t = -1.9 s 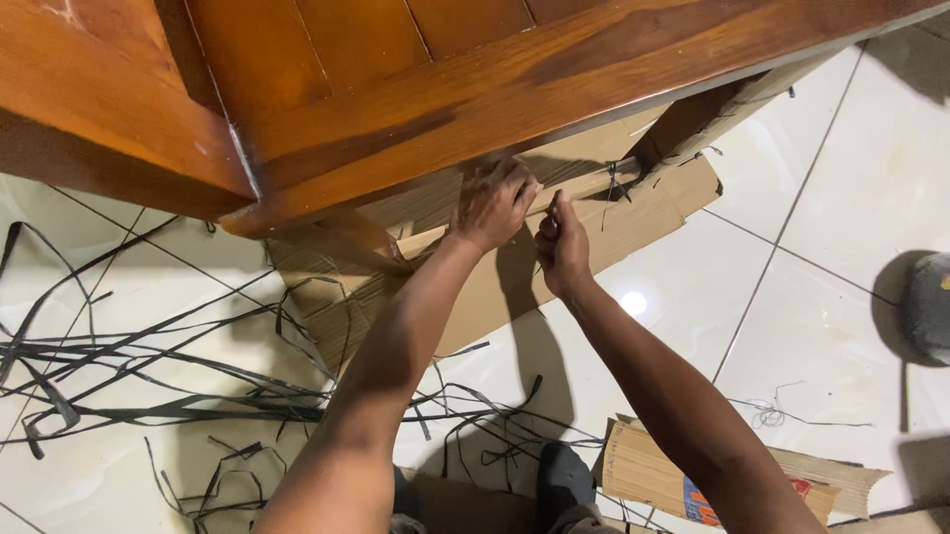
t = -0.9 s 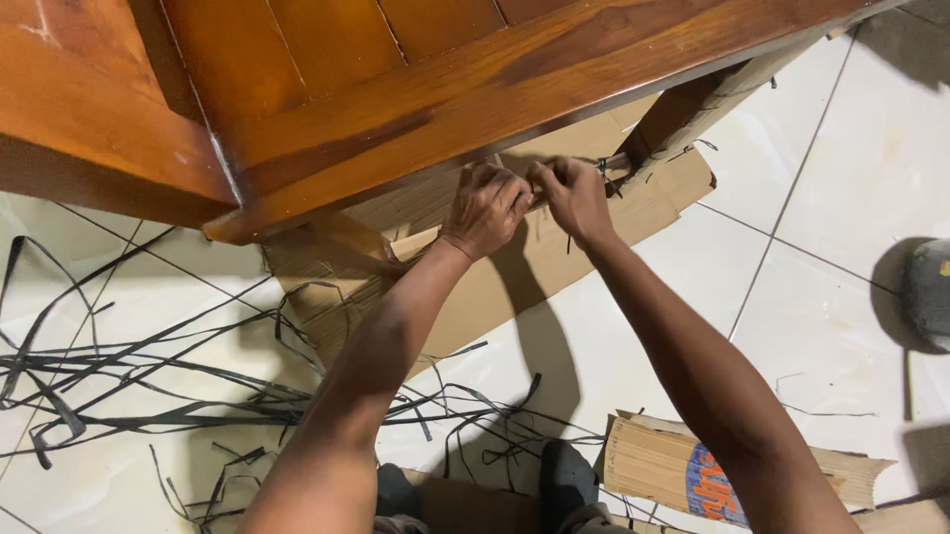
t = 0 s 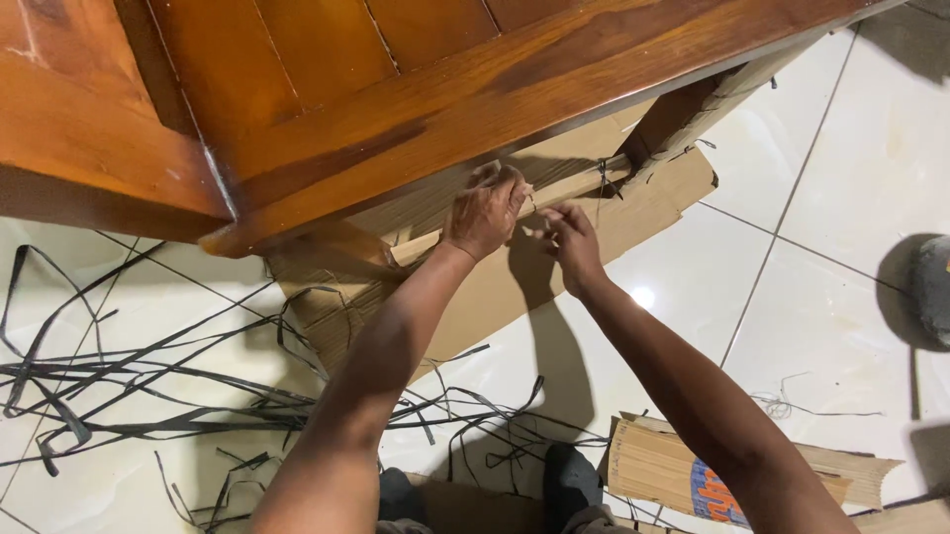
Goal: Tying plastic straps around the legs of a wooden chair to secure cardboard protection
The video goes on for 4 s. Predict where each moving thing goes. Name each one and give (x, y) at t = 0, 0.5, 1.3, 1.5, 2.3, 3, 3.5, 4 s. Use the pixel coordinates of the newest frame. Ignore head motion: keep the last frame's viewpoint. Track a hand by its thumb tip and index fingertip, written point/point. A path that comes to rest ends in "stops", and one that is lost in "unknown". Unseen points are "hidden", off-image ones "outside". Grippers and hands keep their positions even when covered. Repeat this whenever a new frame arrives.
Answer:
short black plastic strap: (533, 203) (533, 207) (536, 226) (533, 227) (533, 224) (537, 212) (542, 210) (534, 218)
left hand: (526, 187)/(514, 186) (530, 188)/(518, 191) (534, 192)/(538, 193) (530, 192)/(542, 184) (537, 197)/(539, 191) (534, 203)/(543, 198) (529, 208)/(533, 204) (531, 206)/(533, 202)
right hand: (550, 218)/(548, 211) (531, 220)/(529, 232) (546, 223)/(554, 221) (543, 226)/(553, 222) (541, 234)/(540, 232) (542, 220)/(546, 222) (550, 207)/(564, 199) (541, 217)/(540, 221)

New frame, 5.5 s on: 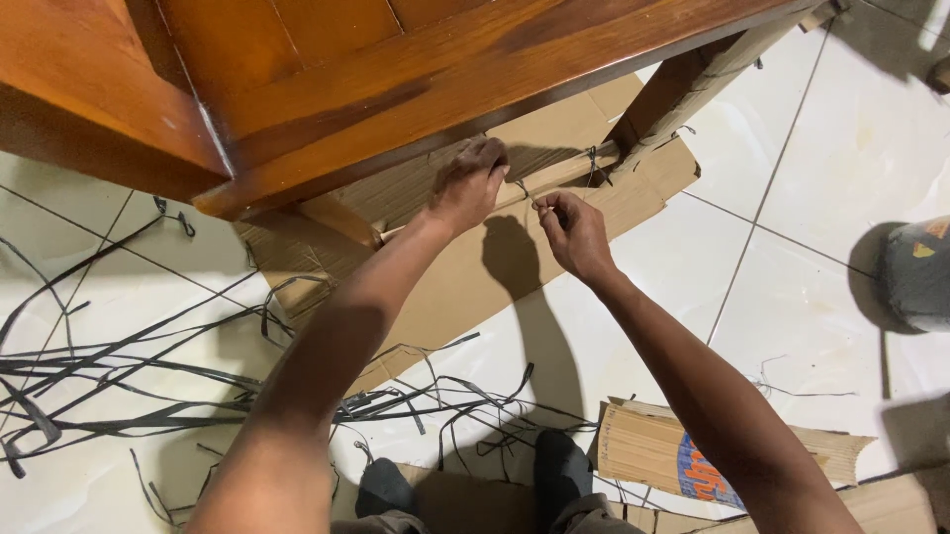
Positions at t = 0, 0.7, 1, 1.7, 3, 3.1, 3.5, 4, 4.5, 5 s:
left hand: (506, 167)/(500, 162) (520, 171)/(519, 171) (513, 163)/(516, 174) (517, 177)/(520, 185) (516, 192)/(519, 188) stops
right hand: (542, 213)/(535, 210) (543, 219)/(535, 214) (541, 220)/(532, 212) (526, 206)/(520, 196) (530, 192)/(544, 191) (531, 193)/(536, 188) (531, 199)/(529, 191) stops

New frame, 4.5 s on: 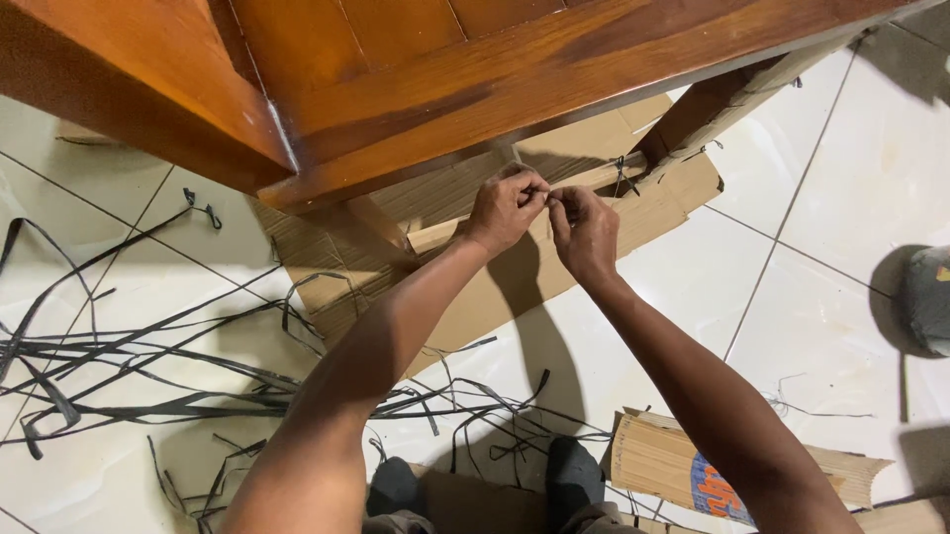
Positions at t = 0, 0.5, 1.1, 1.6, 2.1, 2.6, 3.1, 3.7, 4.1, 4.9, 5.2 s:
left hand: (540, 194)/(546, 189) (544, 193)/(546, 189) (544, 198)/(547, 191) (539, 191)/(539, 191) (542, 188)/(542, 187) (536, 186)/(536, 190) (537, 192)/(538, 193) (513, 227)/(523, 205) (418, 317)/(413, 319) (206, 449)/(211, 447) (215, 489)/(221, 482)
right hand: (552, 204)/(551, 201) (553, 201)/(553, 202) (549, 200)/(551, 201) (554, 213)/(556, 217) (548, 222)/(551, 229) (544, 226)/(544, 237) (533, 240)/(533, 251) (503, 311)/(501, 307) (489, 341)/(493, 340) (300, 396)/(315, 388) (277, 432)/(286, 420)

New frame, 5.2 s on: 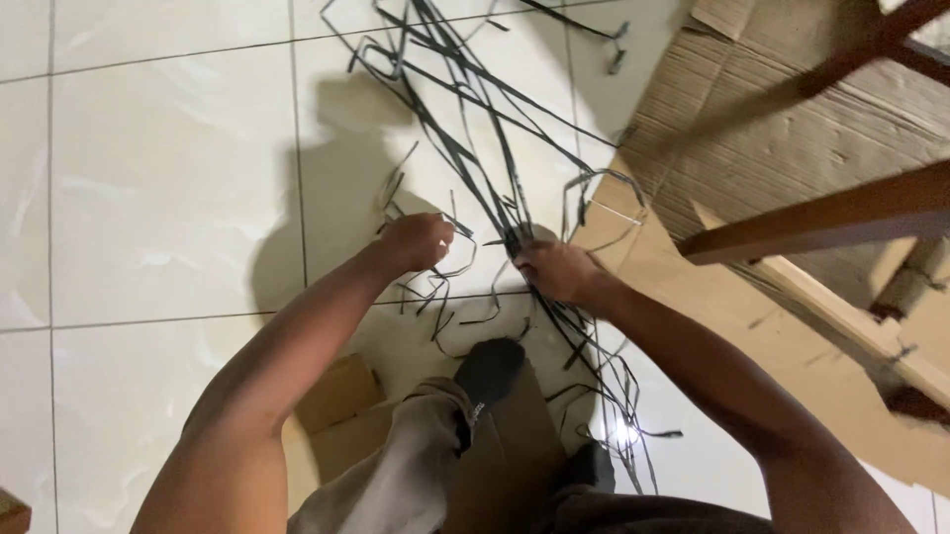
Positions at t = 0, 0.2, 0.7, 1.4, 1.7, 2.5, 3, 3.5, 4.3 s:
short black plastic strap: (493, 291) (499, 285) (517, 264) (476, 166) (524, 203) (664, 276) (829, 351) (859, 378) (907, 355)
left hand: (440, 246)/(445, 245) (437, 257)/(440, 251) (505, 240)/(500, 253) (461, 167)/(467, 182) (512, 204)/(515, 213) (641, 258)/(630, 270) (825, 335)/(793, 342) (890, 326)/(940, 314) outside/(926, 299)
right hand: (522, 269)/(528, 265) (519, 271)/(513, 269) (515, 248)/(517, 249) (511, 297)/(508, 294) (540, 215)/(546, 195) (685, 296)/(695, 295) (835, 366)/(828, 365) (858, 401)/(845, 402) (928, 346)/(930, 349)

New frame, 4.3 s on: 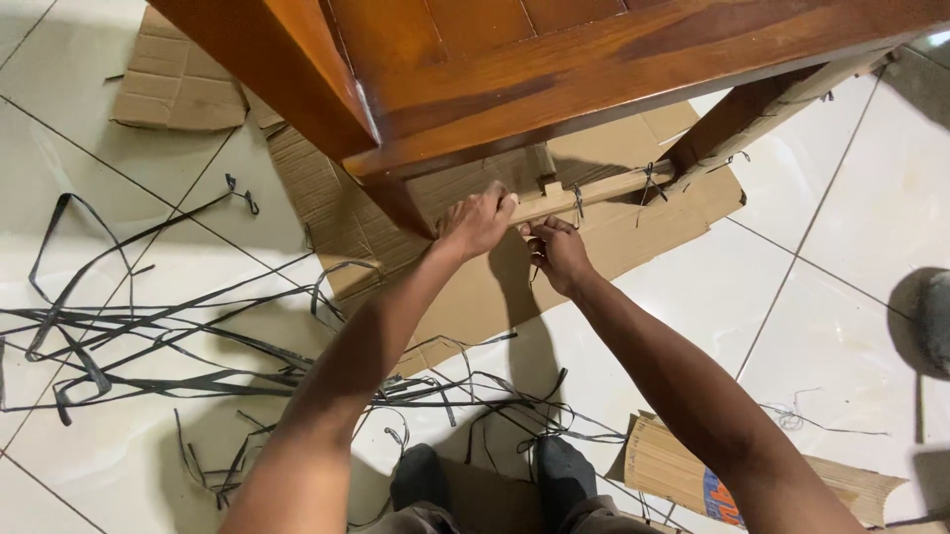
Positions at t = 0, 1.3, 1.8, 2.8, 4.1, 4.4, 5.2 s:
short black plastic strap: (530, 245) (526, 190) (539, 213) (535, 216) (529, 208) stops
left hand: (513, 202)/(505, 203) (516, 196)/(515, 199) (527, 206)/(530, 204) (524, 216)/(528, 213) (523, 214)/(527, 205) (523, 215)/(525, 209) (501, 190)/(496, 187)
right hand: (534, 227)/(535, 228) (549, 226)/(543, 217) (531, 234)/(536, 236) (542, 214)/(552, 205) (541, 210)/(543, 218) (537, 208)/(539, 216) (538, 235)/(540, 235)

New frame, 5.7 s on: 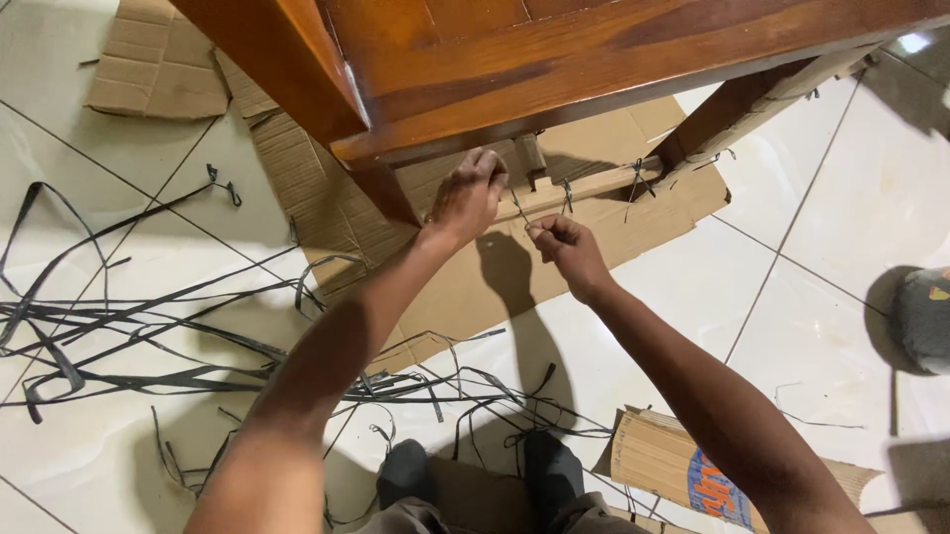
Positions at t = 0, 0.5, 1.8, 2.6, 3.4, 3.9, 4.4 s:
left hand: (502, 180)/(498, 178) (510, 197)/(510, 200) (506, 214)/(508, 209) stops
right hand: (530, 233)/(530, 233) (520, 215)/(517, 211) (518, 211)/(524, 209) (520, 216)/(516, 217) (522, 217)/(522, 222) (523, 238)/(525, 246) (517, 258)/(525, 259)

